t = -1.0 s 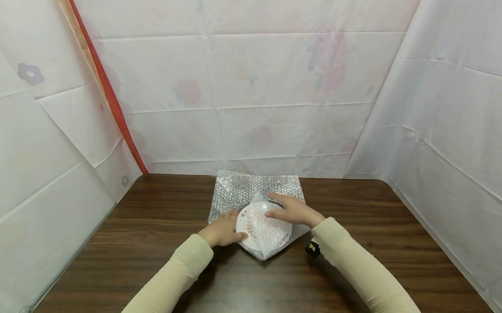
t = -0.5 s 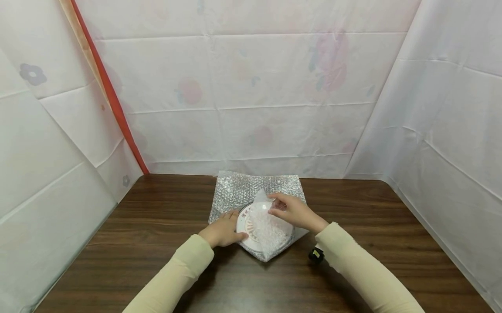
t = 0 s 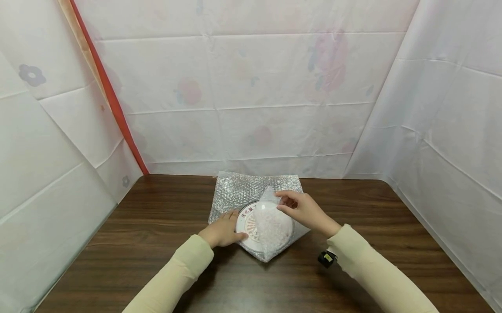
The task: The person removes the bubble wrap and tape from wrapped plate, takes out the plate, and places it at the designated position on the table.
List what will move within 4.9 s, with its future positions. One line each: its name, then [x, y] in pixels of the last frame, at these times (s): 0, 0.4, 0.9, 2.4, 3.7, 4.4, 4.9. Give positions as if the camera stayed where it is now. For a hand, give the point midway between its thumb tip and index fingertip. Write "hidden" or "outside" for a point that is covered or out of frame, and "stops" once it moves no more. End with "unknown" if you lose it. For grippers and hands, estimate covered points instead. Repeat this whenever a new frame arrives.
clear bubble wrap sheet: [260, 212] [260, 213] [260, 214] [266, 225] stops
right hand: [269, 203] [281, 206] [295, 211] [293, 254] [293, 259] [293, 230] [287, 224]

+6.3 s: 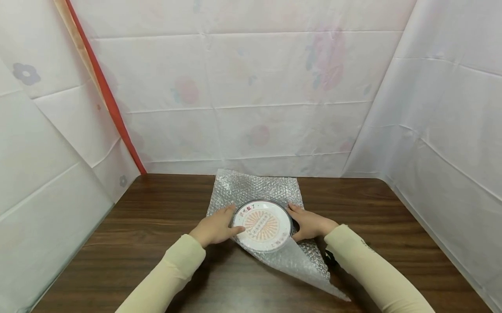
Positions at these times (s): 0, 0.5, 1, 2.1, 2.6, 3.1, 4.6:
clear bubble wrap sheet: [264, 226] [264, 227] [264, 227] [264, 232] [262, 236] [261, 244] [260, 245]
left hand: [232, 217] [231, 222] [229, 219] [212, 221] [209, 232] [212, 243] [219, 250]

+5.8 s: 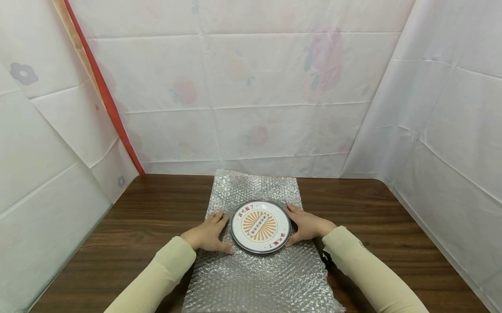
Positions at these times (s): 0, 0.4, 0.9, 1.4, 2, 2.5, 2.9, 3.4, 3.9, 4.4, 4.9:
white plate with orange sunburst pattern: [260, 226] [260, 226] [260, 226] [260, 226] [260, 226] [261, 226] [260, 226] [261, 225] [264, 220] [276, 212] [301, 206]

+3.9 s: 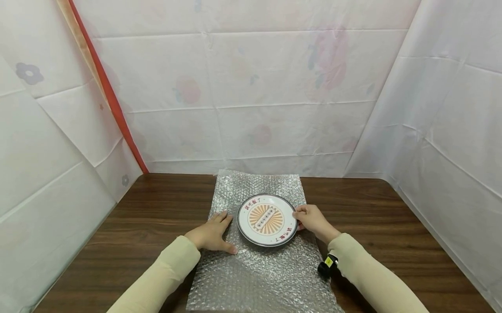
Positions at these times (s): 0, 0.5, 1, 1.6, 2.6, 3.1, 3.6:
white plate with orange sunburst pattern: [267, 220] [279, 212] [304, 206] [333, 209] [354, 220] [355, 221] hidden
right hand: [287, 215] [300, 209] [325, 207] [356, 215] [380, 225] [380, 227] unknown

